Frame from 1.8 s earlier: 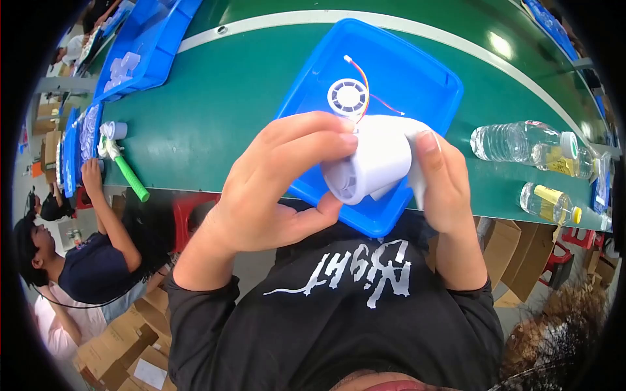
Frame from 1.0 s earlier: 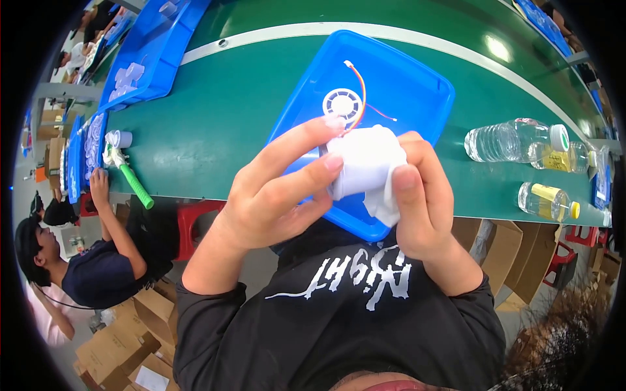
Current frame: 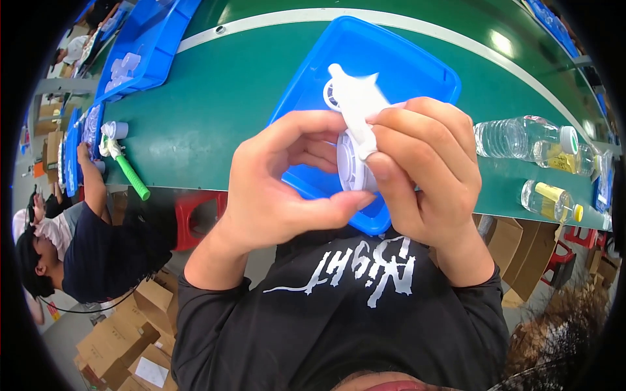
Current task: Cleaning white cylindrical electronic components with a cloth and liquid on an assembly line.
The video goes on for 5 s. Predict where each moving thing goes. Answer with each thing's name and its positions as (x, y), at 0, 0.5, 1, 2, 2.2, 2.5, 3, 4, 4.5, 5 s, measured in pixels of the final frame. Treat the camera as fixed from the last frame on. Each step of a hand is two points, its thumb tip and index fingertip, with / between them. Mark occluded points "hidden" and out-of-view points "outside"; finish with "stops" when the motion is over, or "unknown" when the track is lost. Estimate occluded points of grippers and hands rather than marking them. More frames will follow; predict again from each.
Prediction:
white cleaning cloth: (358, 106) (353, 125) (368, 100) (466, 115) (446, 127) (364, 91) (452, 113) (469, 57) (449, 78) (442, 101)
white cylindrical wired component: (360, 161) (342, 175) (353, 145) (357, 135) (357, 130) (361, 118) (366, 98) (405, 57) (406, 48) (407, 57)
left hand: (359, 193)/(344, 119) (351, 190)/(338, 114) (342, 191)/(329, 105) (335, 179)/(320, 95) (338, 170)/(323, 85) (345, 180)/(332, 91) (348, 147)/(318, 57) (372, 104)/(364, 16) (363, 92)/(365, 8) (366, 83)/(404, 75)
right hand: (374, 164)/(378, 138) (370, 183)/(369, 159) (402, 168)/(403, 137) (519, 115)/(491, 88) (497, 116)/(467, 99) (352, 183)/(355, 148) (506, 110)/(477, 89) (501, 106)/(482, 69) (473, 82)/(454, 64) (469, 78)/(444, 71)

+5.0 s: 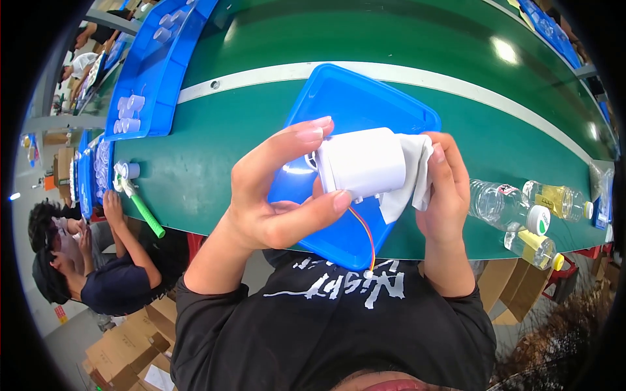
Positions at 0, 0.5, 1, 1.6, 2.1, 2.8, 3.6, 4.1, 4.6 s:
white cleaning cloth: (411, 176) (385, 199) (378, 208) (395, 226) (339, 232) (344, 255) (365, 232) (391, 209) (362, 225)
white cylindrical wired component: (362, 164) (341, 112) (351, 108) outside hidden hidden hidden hidden hidden
white cylindrical wired component: (313, 158) (313, 158) (313, 158) outside hidden hidden hidden hidden hidden
shallow blue tray: (352, 166) (352, 166) (346, 145) (382, 10) (353, 33) (353, 33) (353, 33) hidden hidden
shallow blue tray: hidden outside outside outside outside outside outside (344, 166) (340, 172)
left hand: (332, 176)/(352, 194) (338, 130)/(349, 93) (297, 224)/(309, 210) (391, 59)/(391, 45) (249, 383)/outside (204, 365)/(199, 366) (333, 224)/(352, 199) (322, 253)/(318, 251) (367, 272)/(373, 168)
right hand: (442, 149)/(417, 141) (402, 177)/(388, 178) (397, 176)/(373, 178) (417, 207)/(404, 199) (343, 219)/(333, 219) (361, 240)/(353, 235) (377, 228)/(375, 213) (421, 198)/(409, 176) (370, 205)/(377, 191)

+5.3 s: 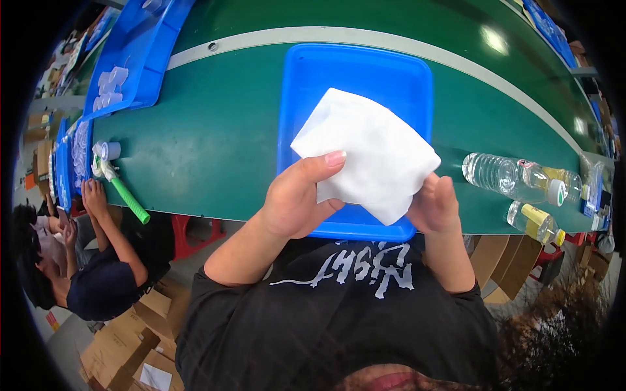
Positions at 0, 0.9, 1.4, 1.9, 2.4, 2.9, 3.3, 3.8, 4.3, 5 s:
white cleaning cloth: (364, 152) (374, 145) (337, 140) (319, 149) (309, 169) (336, 178) (370, 183) (423, 221) (393, 198) (379, 211)
white cylindrical wired component: (110, 151) (110, 151) (110, 151) (110, 151) (110, 151) (110, 151) (110, 151) (110, 151) (105, 156) (193, 153)
clear bottle with white and green cap: (511, 177) (507, 173) (442, 203) (440, 198) (403, 219) (439, 204) (499, 148) (510, 184) stops
left hand: (335, 147)/(369, 129) (347, 122)/(374, 97) (296, 119)/(337, 91) (278, 133)/(329, 99) (270, 148)/(325, 120) (296, 157)/(338, 128) (344, 175)/(367, 136) (431, 227)/(458, 197) (134, 137)/(113, 134) (210, 161)/(187, 132)
right hand: (451, 174)/(385, 138) (488, 178)/(518, 160) (458, 245)/(471, 183) (456, 247)/(483, 187) (425, 273)/(457, 203) (447, 249)/(467, 195) (475, 155)/(497, 132) (475, 229)/(426, 167) (414, 185)/(395, 176) (383, 197)/(366, 191)

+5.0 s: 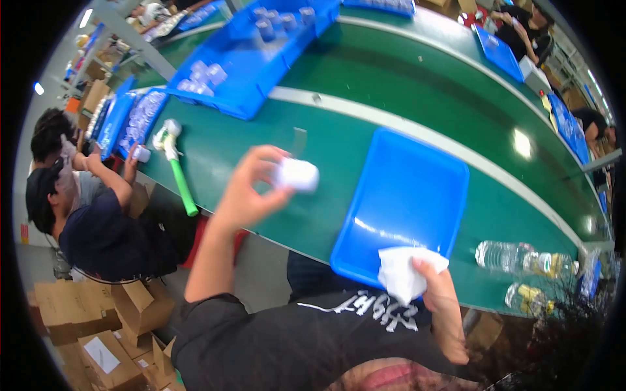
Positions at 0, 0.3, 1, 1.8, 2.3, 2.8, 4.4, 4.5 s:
white cleaning cloth: (408, 271) (428, 250) (455, 264) (431, 226) (427, 243) (424, 280) (401, 321) (410, 319)
white cylindrical wired component: (296, 175) (405, 237) (444, 233) (428, 224) (410, 262) (426, 238) (419, 292) (421, 285)
left hand: (289, 190)/(282, 158) (386, 255)/(406, 234) (427, 245)/(431, 207) (422, 237)/(419, 208) (394, 273)/(421, 247) (404, 252)/(422, 210) (383, 302)/(411, 272) (388, 294)/(412, 256)
right hand: (414, 260)/(400, 254) (421, 233)/(413, 231) (441, 253)/(431, 252) (419, 239)/(434, 209) (419, 243)/(398, 243) (465, 232)/(424, 235) (440, 273)/(396, 284) (451, 279)/(409, 286)

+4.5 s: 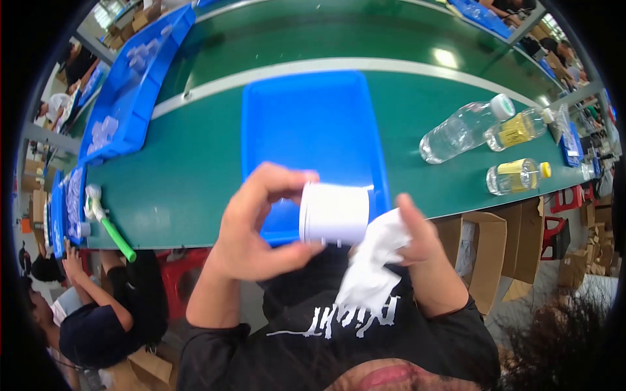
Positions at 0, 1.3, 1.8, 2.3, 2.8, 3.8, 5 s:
white cleaning cloth: (374, 264) (384, 213) (401, 165) (370, 193) (376, 201) (335, 164) (355, 247)
white cylindrical wired component: (335, 213) (356, 191) (347, 186) (342, 189) (351, 188) (317, 193) (286, 129)
left hand: (317, 245)/(315, 185) (337, 222)/(323, 156) (333, 220)/(320, 160) (330, 221)/(316, 162) (337, 223)/(322, 157) (314, 218)/(292, 156) (357, 239)/(378, 209)
right hand: (400, 194)/(354, 226) (373, 209)/(376, 203) (408, 179)/(399, 167) (385, 195)/(371, 189) (388, 190)/(372, 190) (351, 213)/(352, 178) (390, 235)/(342, 208)

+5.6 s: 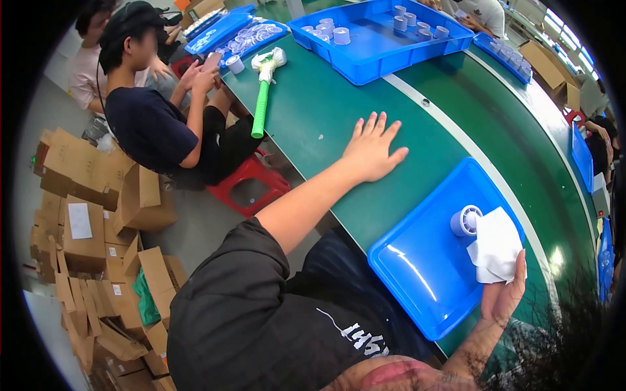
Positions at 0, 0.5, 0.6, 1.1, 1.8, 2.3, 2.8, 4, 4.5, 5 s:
white cleaning cloth: (496, 246) (488, 261) (485, 259) (471, 263) (470, 260) (469, 261) (470, 263) stops
left hand: (404, 150)/(399, 121) (415, 141)/(411, 114) (419, 129)/(413, 103) (416, 110)/(412, 92) (419, 108)/(412, 94) (417, 104)/(409, 93) (418, 101)/(411, 91) (415, 102)/(416, 91) (418, 105)/(418, 91) (420, 110)/(418, 94)
right hand: (524, 255)/(509, 238) (514, 267)/(504, 250) (514, 265)/(503, 248) (495, 261)/(483, 247) (494, 254)/(477, 242) (494, 255)/(479, 244) (496, 257)/(481, 246) stops

